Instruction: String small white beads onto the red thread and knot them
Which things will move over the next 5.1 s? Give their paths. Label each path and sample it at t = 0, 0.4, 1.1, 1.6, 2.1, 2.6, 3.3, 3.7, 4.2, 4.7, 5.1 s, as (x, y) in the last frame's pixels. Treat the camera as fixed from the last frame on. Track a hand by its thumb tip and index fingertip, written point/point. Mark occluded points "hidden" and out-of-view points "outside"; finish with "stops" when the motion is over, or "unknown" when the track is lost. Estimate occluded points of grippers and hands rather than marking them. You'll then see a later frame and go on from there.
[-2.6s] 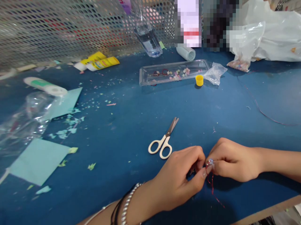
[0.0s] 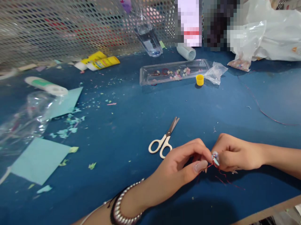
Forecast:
red thread with beads: (214, 159) (213, 161) (212, 163) (212, 166) (212, 163) (205, 155) (209, 157) (208, 154) (208, 149) (206, 149) (208, 151)
left hand: (209, 161)/(210, 169) (213, 164)/(213, 176) (211, 170)/(215, 180) (211, 169)/(206, 182) (208, 166)/(207, 175) (203, 156)/(202, 168) (204, 155)/(206, 171) (206, 159)/(201, 166) (203, 151)/(201, 161) (203, 150)/(202, 161) (200, 165)/(209, 169)
right hand: (214, 165)/(234, 168) (213, 165)/(229, 170) (212, 166)/(228, 171) (214, 169)/(231, 172) (212, 166)/(231, 174) (207, 170)/(219, 182) (207, 160)/(224, 180) (207, 161)/(221, 176) (214, 163)/(218, 176) (206, 157)/(220, 175) (212, 152)/(223, 172)

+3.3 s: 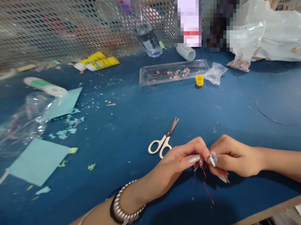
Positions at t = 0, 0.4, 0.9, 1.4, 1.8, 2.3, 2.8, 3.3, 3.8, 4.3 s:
red thread with beads: (209, 157) (208, 154) (208, 150) (206, 150) (208, 152) (208, 162) (205, 158) (200, 150) stops
left hand: (204, 156)/(206, 172) (206, 159)/(201, 167) (203, 152)/(201, 162) (203, 151)/(202, 161) (200, 165)/(209, 170) (201, 165)/(207, 180) (197, 162)/(203, 171) (196, 146)/(199, 162) (194, 148)/(201, 164) (196, 161)/(202, 167)
right hand: (207, 161)/(224, 181) (207, 162)/(221, 177) (213, 163)/(218, 177) (206, 158)/(220, 175) (212, 153)/(223, 173) (210, 161)/(223, 180) (207, 156)/(220, 174) (201, 152)/(213, 168) (201, 153)/(212, 167) (201, 150)/(211, 167)

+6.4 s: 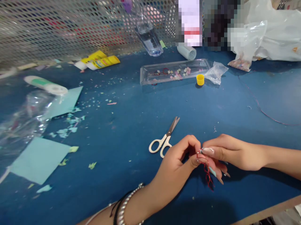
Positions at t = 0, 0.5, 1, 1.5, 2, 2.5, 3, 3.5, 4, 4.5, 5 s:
red thread with beads: (202, 156) (199, 157) (200, 153) (201, 152) (203, 155) (207, 153) (208, 154) (206, 153) (205, 153) (206, 150) (210, 152)
left hand: (207, 153)/(197, 158) (204, 157)/(196, 160) (204, 152)/(198, 158) (203, 150)/(197, 159) (204, 152)/(197, 164) (204, 154)/(199, 165) (204, 156)/(201, 170) (201, 152)/(201, 166) (199, 151)/(197, 165) (197, 150)/(202, 165) (203, 154)/(204, 168)
right hand: (201, 151)/(214, 171) (198, 150)/(212, 178) (201, 150)/(207, 172) (200, 152)/(206, 170) (202, 160)/(208, 170) (207, 158)/(220, 166) (209, 160)/(221, 165) (209, 160)/(222, 165) (208, 162)/(221, 166) (208, 153)/(217, 163) (211, 153)/(221, 166)

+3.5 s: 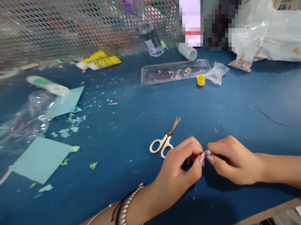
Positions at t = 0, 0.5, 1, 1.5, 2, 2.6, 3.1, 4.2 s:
red thread with beads: (207, 154) (206, 154) (207, 151) (211, 153) (213, 157) (210, 161) (206, 159) (209, 153)
left hand: (201, 153)/(202, 167) (200, 152)/(197, 166) (198, 150)/(203, 166) (204, 155)/(205, 169) (208, 158)/(202, 172) (202, 166)/(198, 176) (201, 159)/(195, 176) (200, 156)/(204, 152)
right hand: (210, 161)/(222, 166) (209, 162)/(221, 167) (209, 154)/(218, 164) (211, 154)/(222, 167) (212, 161)/(226, 167) (212, 166)/(223, 171) (207, 164)/(221, 170) (213, 160)/(226, 166)

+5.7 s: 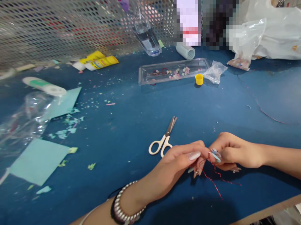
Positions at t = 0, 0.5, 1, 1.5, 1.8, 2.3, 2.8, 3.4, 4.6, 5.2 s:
red thread with beads: (212, 156) (214, 159) (213, 163) (213, 166) (211, 165) (208, 160) (209, 167) (208, 162) stops
left hand: (203, 151)/(210, 174) (209, 169)/(221, 173) (212, 170)/(215, 186) (212, 177)/(217, 191) (210, 170)/(204, 187) (199, 152)/(200, 174) (208, 160)/(200, 176) (212, 169)/(201, 173) (213, 168)/(199, 169) (212, 168)/(198, 170)
right hand: (212, 161)/(231, 167) (215, 163)/(228, 170) (215, 168)/(227, 175) (215, 170)/(226, 180) (216, 171)/(229, 177) (211, 167)/(227, 170) (212, 168)/(225, 173) (212, 167)/(228, 172) (209, 169)/(229, 175) (208, 168)/(225, 172)

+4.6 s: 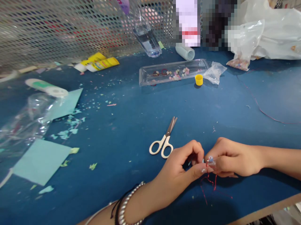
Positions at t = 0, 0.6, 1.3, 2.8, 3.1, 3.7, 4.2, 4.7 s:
red thread with beads: (209, 162) (208, 161) (207, 158) (202, 156) (204, 153) (206, 154) (205, 161) (203, 163)
left hand: (212, 167)/(199, 168) (212, 166)/(197, 169) (204, 163)/(198, 170) (197, 157)/(197, 169) (194, 154)/(201, 169) (202, 158)/(196, 172) (200, 163)/(197, 178) (199, 165)/(196, 180)
right hand: (209, 168)/(228, 173) (208, 167)/(224, 171) (208, 163)/(224, 168) (204, 162)/(221, 169) (205, 158)/(224, 168) (207, 161)/(227, 167) (209, 169)/(226, 172) (204, 170)/(223, 173)

